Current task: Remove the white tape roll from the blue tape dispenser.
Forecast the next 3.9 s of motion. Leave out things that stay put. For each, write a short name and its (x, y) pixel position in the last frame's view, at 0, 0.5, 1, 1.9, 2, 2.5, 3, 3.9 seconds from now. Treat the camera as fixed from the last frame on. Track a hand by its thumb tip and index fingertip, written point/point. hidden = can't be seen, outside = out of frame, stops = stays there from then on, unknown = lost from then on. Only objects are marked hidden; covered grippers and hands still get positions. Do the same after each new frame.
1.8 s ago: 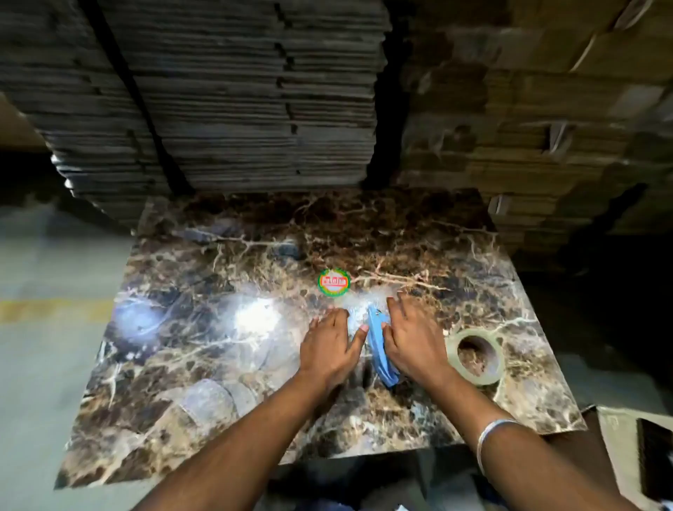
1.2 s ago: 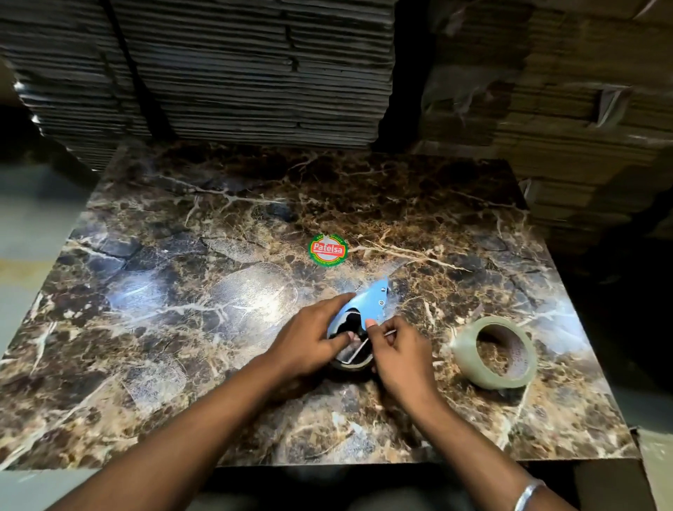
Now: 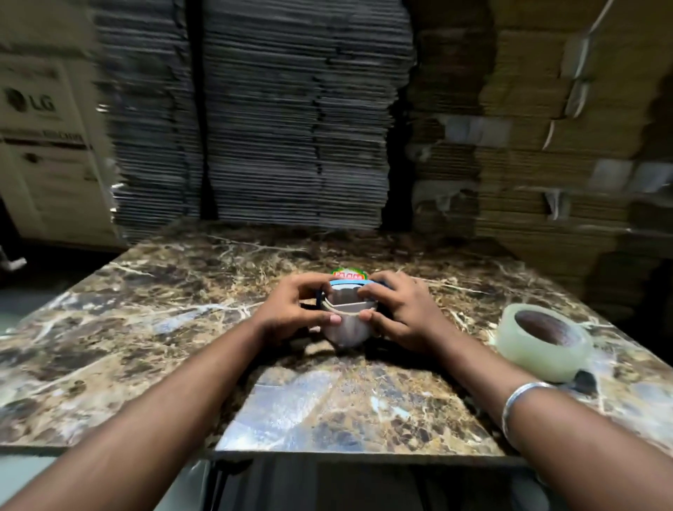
blue tape dispenser: (348, 284) (341, 299) (348, 297) (343, 301) (342, 301) (327, 300) (334, 303) (350, 296)
white tape roll: (348, 321) (338, 282) (343, 275) (338, 276) (337, 275) (334, 273) (333, 273) (365, 263)
left hand: (342, 321)/(349, 292) (323, 268)/(331, 272) (331, 251)/(329, 265) (327, 277)/(334, 264) (325, 276)/(331, 265) (324, 291)/(329, 270) (327, 304)/(338, 257) (326, 308)/(334, 269)
right hand: (358, 307)/(359, 297) (344, 256)/(333, 271) (361, 248)/(351, 274) (350, 265)/(345, 255) (349, 264)/(346, 251) (335, 285)/(340, 255) (341, 282)/(351, 266) (384, 255)/(389, 264)

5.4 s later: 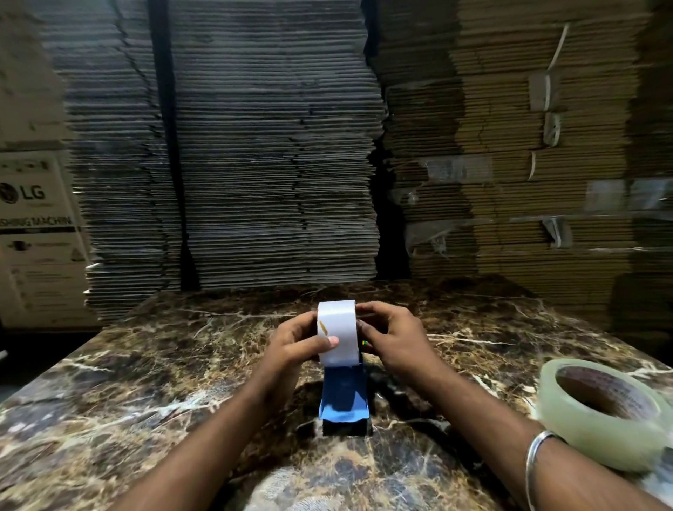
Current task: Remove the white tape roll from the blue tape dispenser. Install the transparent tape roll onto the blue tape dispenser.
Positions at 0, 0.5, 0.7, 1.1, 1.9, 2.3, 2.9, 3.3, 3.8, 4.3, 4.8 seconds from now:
blue tape dispenser: (344, 388) (344, 390) (343, 388) (343, 377) (343, 376) (342, 376) (342, 376) (338, 378) (335, 373) (337, 370) (338, 367)
white tape roll: (339, 333) (339, 334) (348, 332) (380, 325) (400, 325) (398, 319) (411, 320) stops
left hand: (336, 342)/(344, 319) (314, 314)/(341, 318) (315, 314)/(343, 321) (330, 331)/(346, 322) (329, 329)/(343, 322) (329, 336)/(347, 323) (331, 327)/(325, 319) (326, 319)/(317, 322) (324, 363)/(321, 333) (334, 402)/(335, 332) (317, 394)/(320, 343)
right hand: (356, 323)/(347, 311) (332, 357)/(340, 292) (344, 354)/(351, 301) (380, 335)/(375, 310) (386, 336)/(406, 323) (387, 329)/(404, 310) (345, 361)/(338, 304) (338, 352)/(341, 307) (335, 355)/(350, 311) (356, 379)/(350, 309) (365, 382)/(355, 317)

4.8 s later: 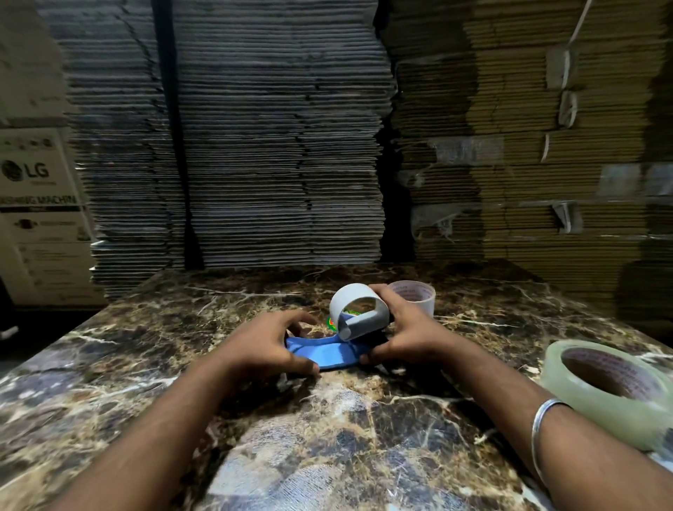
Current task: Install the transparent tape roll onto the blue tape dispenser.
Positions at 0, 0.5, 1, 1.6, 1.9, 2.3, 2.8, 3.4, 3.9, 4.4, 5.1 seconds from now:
transparent tape roll: (610, 392) (610, 392) (610, 392) (610, 392) (610, 392) (610, 392) (576, 368) (542, 356) (469, 339) (474, 345) (480, 345)
left hand: (321, 369)/(324, 321) (310, 361)/(317, 323) (315, 341)/(310, 299) (397, 268)/(387, 244) (439, 282)/(431, 261) (444, 318)/(445, 295) (460, 333)/(461, 316) (462, 336)/(468, 357) (472, 330)/(476, 324) (485, 342)/(484, 328) (489, 337)/(489, 339)
right hand: (368, 359)/(359, 296) (368, 363)/(363, 300) (366, 303)/(370, 283) (424, 249)/(408, 267) (464, 239)/(438, 256) (477, 236)/(468, 265) (530, 359)/(568, 344) (511, 364)/(524, 337) (470, 339)/(477, 330) (488, 273)/(484, 306) (483, 293)/(488, 298)

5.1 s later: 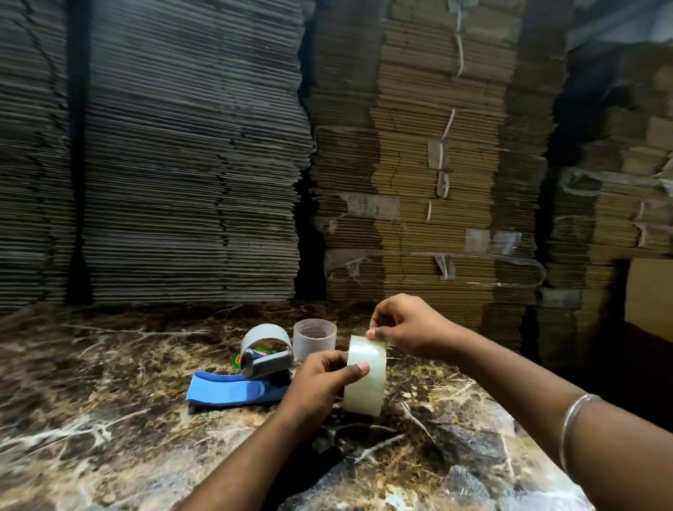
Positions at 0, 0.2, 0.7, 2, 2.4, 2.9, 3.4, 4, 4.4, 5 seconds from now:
blue tape dispenser: (246, 377) (246, 377) (246, 377) (246, 377) (246, 377) (246, 377) (246, 377) (271, 386) (264, 385) (237, 382)
transparent tape roll: (365, 376) (365, 377) (363, 376) (368, 398) (367, 399) (368, 400) (374, 396) (379, 399) (377, 398) (290, 382)
left hand: (369, 368)/(370, 370) (372, 362)/(368, 371) (368, 364)/(339, 314) (378, 372)/(375, 332) (378, 374)/(373, 326) (374, 369)/(369, 324) (360, 355)/(367, 344) (300, 329)/(282, 331) (288, 331)/(280, 341) (251, 317)/(259, 331)
right hand: (366, 332)/(370, 335) (364, 323)/(366, 327) (368, 330)/(368, 322) (370, 329)/(369, 323) (365, 327)/(374, 313) (360, 411)/(355, 347) (355, 412)/(357, 349) (358, 419)/(359, 345) (362, 417)/(359, 343) (262, 402)/(297, 337)

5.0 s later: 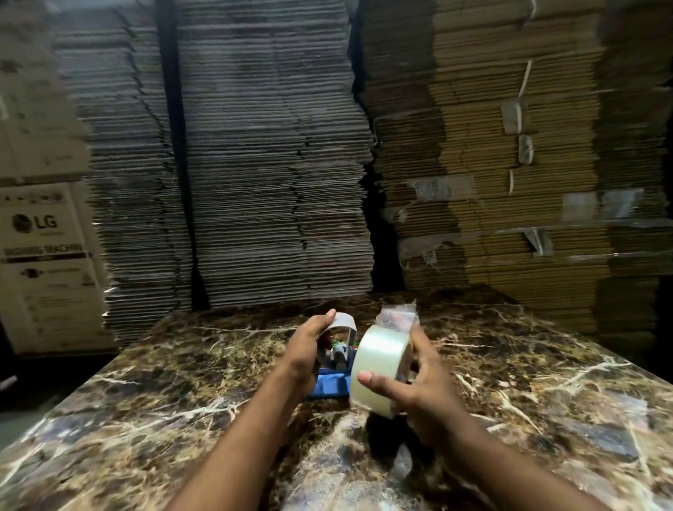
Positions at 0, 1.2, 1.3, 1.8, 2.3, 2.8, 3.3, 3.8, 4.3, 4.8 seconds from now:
blue tape dispenser: (332, 371) (311, 392) (312, 394) (310, 392) (330, 393) (326, 403) stops
transparent tape roll: (381, 370) (342, 349) (342, 347) (341, 339) (334, 349) (327, 359) stops
left hand: (336, 313)/(345, 325) (320, 323)/(334, 326) (318, 325)/(334, 326) (319, 337)/(334, 333) (311, 329)/(328, 329) (305, 333)/(326, 342) (313, 322)/(338, 338) (311, 327)/(329, 335) (313, 341)/(321, 340) (309, 319)/(332, 331)
right hand: (357, 389)/(381, 329) (301, 363)/(378, 312) (301, 357)/(381, 310) (301, 347)/(377, 307) (367, 291)/(351, 326) (348, 334)/(347, 336) (352, 339)/(352, 343) (357, 345)/(353, 346) (363, 360)/(362, 364) (382, 366)/(381, 369)

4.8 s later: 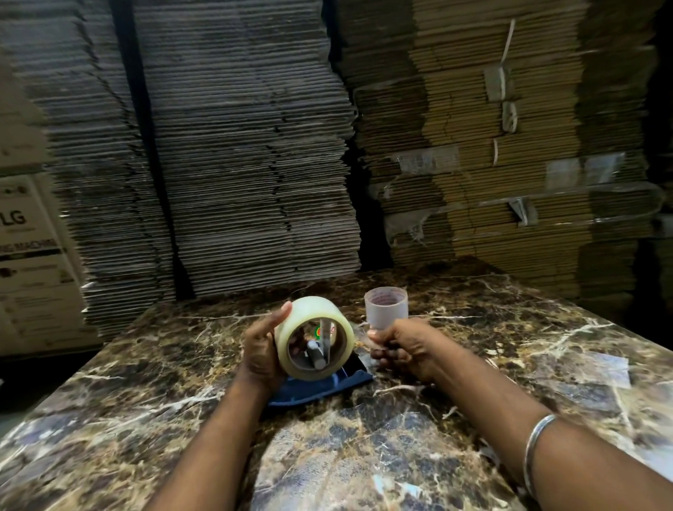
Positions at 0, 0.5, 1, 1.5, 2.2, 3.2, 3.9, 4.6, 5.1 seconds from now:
blue tape dispenser: (320, 385) (319, 383) (319, 382) (321, 380) (327, 362) (326, 360) (324, 380) (325, 382) (340, 377)
transparent tape roll: (314, 338) (306, 339) (304, 339) (301, 336) (303, 325) (301, 321) (310, 337) (315, 338) (335, 327)
left hand: (293, 301)/(319, 312) (280, 322)/(295, 325) (281, 305)/(313, 316) (275, 307)/(298, 312) (275, 314)/(297, 304) (274, 313)/(300, 299) (289, 322)/(303, 308) (301, 317)/(309, 310) (329, 306)/(335, 313)
right hand: (372, 343)/(371, 347) (367, 342)/(363, 344) (367, 355)/(361, 355) (365, 352)/(357, 352) (364, 314)/(346, 320) (366, 322)/(353, 327) (377, 351)/(381, 357) (377, 349)/(393, 347) (346, 310)/(345, 329)

